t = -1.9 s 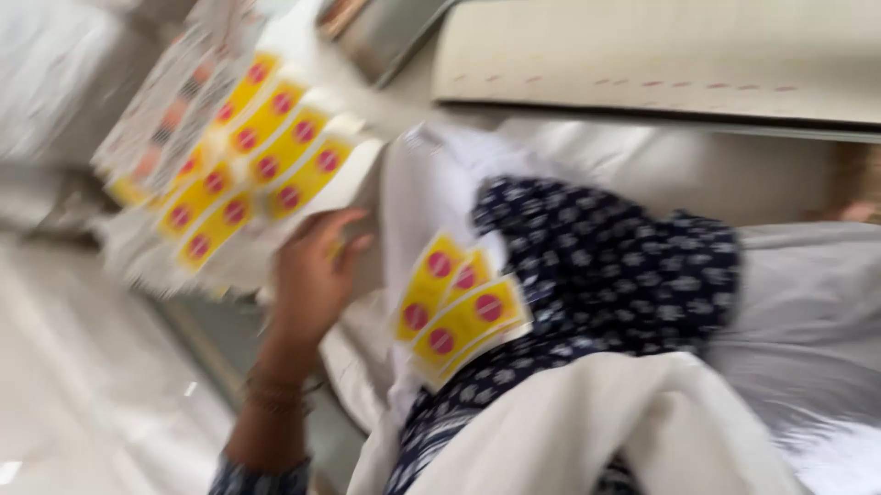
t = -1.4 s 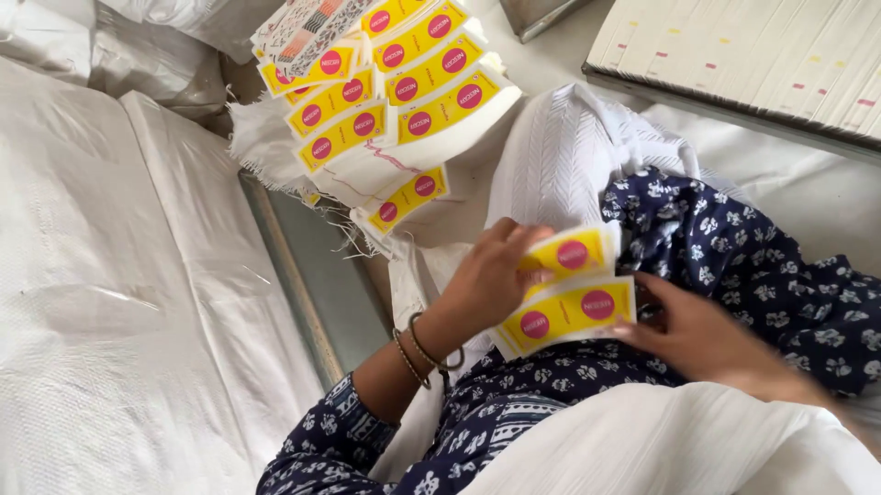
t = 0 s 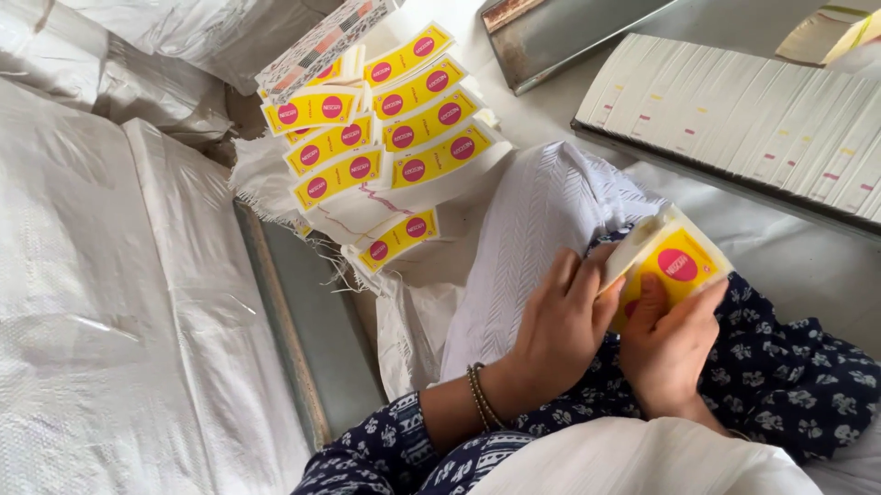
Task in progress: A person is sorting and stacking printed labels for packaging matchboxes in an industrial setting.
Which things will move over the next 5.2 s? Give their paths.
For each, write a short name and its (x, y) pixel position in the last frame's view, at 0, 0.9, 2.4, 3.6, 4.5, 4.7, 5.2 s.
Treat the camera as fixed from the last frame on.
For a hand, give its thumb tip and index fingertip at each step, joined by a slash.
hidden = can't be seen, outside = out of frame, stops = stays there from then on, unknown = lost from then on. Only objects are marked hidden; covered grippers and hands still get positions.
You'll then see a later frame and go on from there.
thick stack of yellow labels: (666, 268) (701, 274) (500, 233) (539, 238) (503, 211) (499, 210) (596, 170)
thin stack of yellow labels: hidden (394, 151) (434, 110) stops
left hand: (620, 288)/(612, 247) (395, 149)/(382, 126) (472, 249)/(486, 207) (514, 235)/(535, 213) (491, 224)/(487, 185) (496, 230)/(486, 182) (549, 181)/(568, 164)
right hand: (649, 276)/(691, 272) (720, 262)/(710, 244) (546, 255)/(560, 225) (587, 246)/(578, 223) (554, 227)/(551, 204) (556, 228)/(552, 202) (619, 218)/(620, 186)

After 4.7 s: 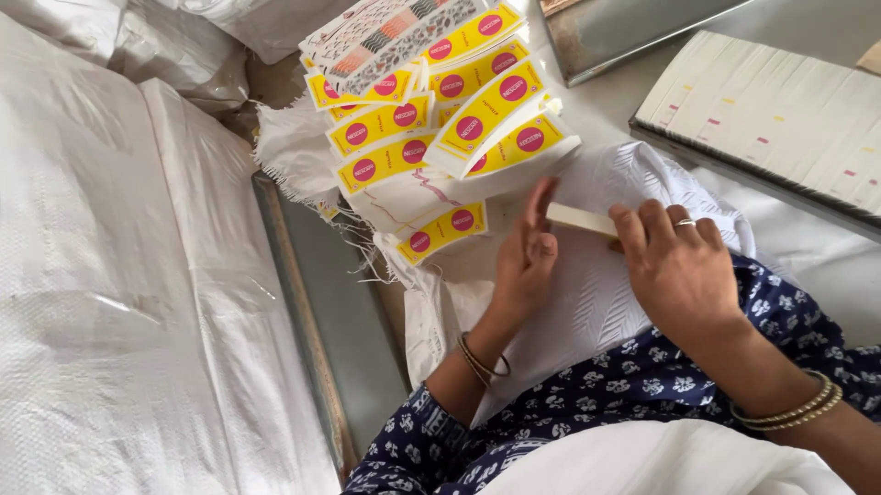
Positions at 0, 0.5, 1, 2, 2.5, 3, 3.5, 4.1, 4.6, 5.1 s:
thick stack of yellow labels: (589, 221) (671, 206) outside outside outside outside outside outside outside outside
left hand: (553, 235)/(549, 183) (629, 190)/(657, 175) outside outside outside outside outside outside outside outside
right hand: (623, 240)/(622, 213) (719, 243)/(725, 207) outside outside outside outside outside outside outside outside

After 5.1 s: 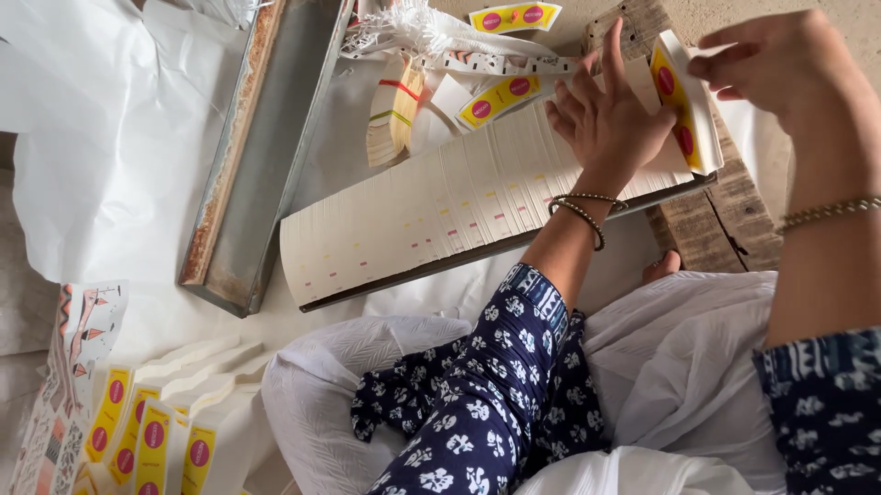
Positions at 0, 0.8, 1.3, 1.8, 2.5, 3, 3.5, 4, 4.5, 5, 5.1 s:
rubber-banded bundle of orange labels: (394, 113) (394, 113) (394, 113) (394, 113) (394, 113) (394, 113) (394, 113) (394, 113) (394, 113) (373, 99) (395, 77)
left hand: (677, 111)/(614, 21) (680, 110)/(620, 14) (676, 111)/(616, 15) (594, 125)/(583, 91) (695, 79)/(651, 30) (637, 78)/(630, 52) (664, 58)/(660, 51) (665, 97)/(636, 64) (606, 37)/(595, 33) (392, 85)/(365, 78) (398, 70)/(393, 60)
right hand: (689, 80)/(699, 52) (655, 75)/(680, 72) (667, 88)/(700, 92) (666, 113)/(713, 114) (684, 106)/(706, 113) (669, 90)/(682, 92) (691, 119)/(703, 119) (672, 106)/(685, 106) (677, 111)/(693, 96) (717, 77)/(726, 67) (710, 33)/(700, 31)

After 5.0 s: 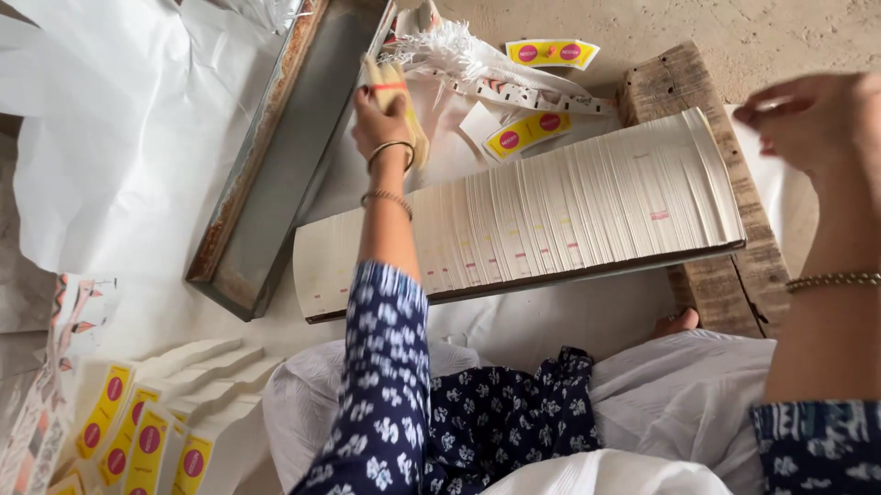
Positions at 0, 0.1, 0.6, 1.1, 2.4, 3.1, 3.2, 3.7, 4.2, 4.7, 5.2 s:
metal tray filled with labels: (519, 217) (519, 217) (519, 217) (519, 217) (519, 217) (515, 208) (515, 203) (509, 177) (471, 127) (514, 110) (534, 74)
rubber-banded bundle of orange labels: (394, 107) (423, 88) (615, 147) (768, 193) (796, 209) (269, 225) (248, 236) (214, 233) stops
wooden block: (719, 206) (719, 206) (719, 206) (719, 206) (719, 206) (719, 206) (719, 206) (719, 206) (719, 206) (719, 206) (765, 205)
left hand: (408, 95)/(381, 86) (420, 81)/(414, 71) (539, 140)/(543, 117) (674, 210)/(709, 159) (694, 243)/(721, 200) (288, 214)/(254, 200) (299, 210)/(289, 215) (306, 218)/(299, 250) (314, 225)/(311, 263) (332, 209)/(330, 235) (407, 203)/(388, 217)
right hand: (737, 114)/(744, 105) (738, 71)/(726, 68) (631, 136)/(616, 87) outside outside (691, 142)/(738, 152) (681, 145)/(724, 156) (682, 132)/(726, 141) outside (651, 94)/outside (722, 109)/(755, 77)

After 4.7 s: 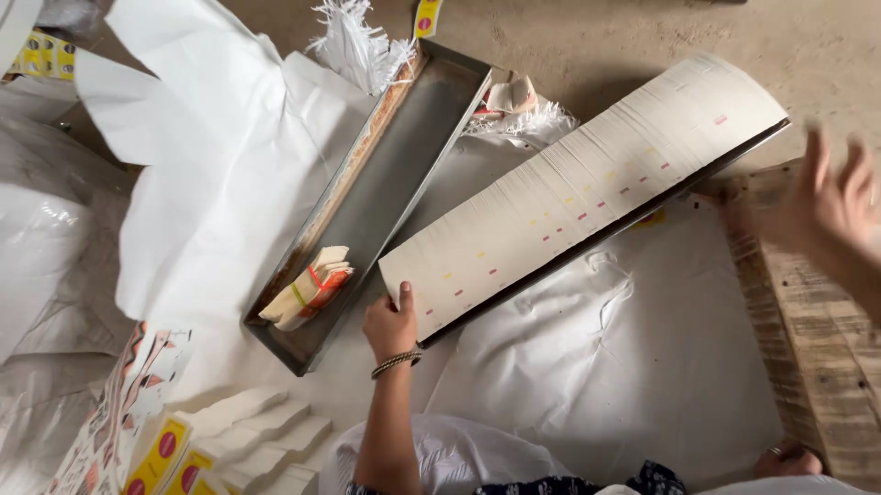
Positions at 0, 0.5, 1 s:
metal tray filled with labels: (581, 199) (607, 172) (699, 125)
wooden block: (812, 323) (863, 328) outside
left hand: (407, 282)/(399, 304) (476, 283)/(455, 293) (644, 274)/(630, 281)
right hand: (730, 205)/(827, 123) (805, 224)/(839, 194) (669, 230)/(683, 240)

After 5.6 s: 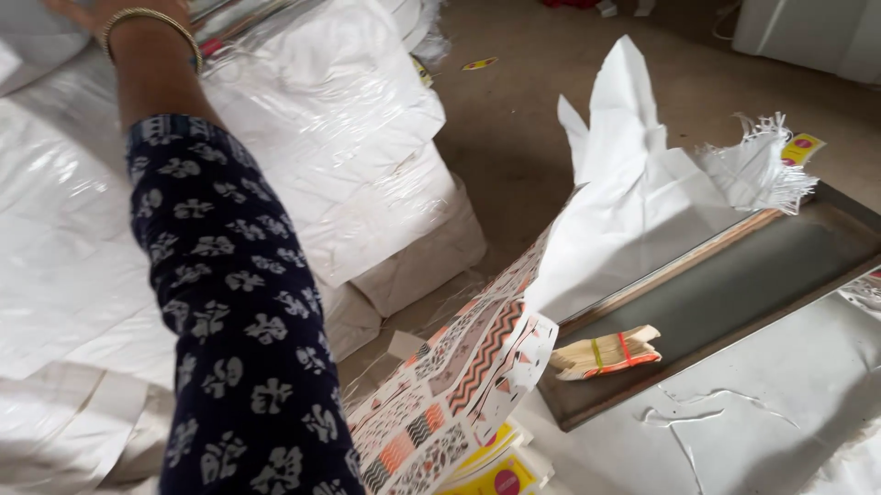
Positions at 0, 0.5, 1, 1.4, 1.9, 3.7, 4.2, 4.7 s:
thin stack of yellow labels: hidden hidden outside outside outside outside outside (555, 484)
empty metal tray: hidden hidden (482, 202) outside outside outside stops

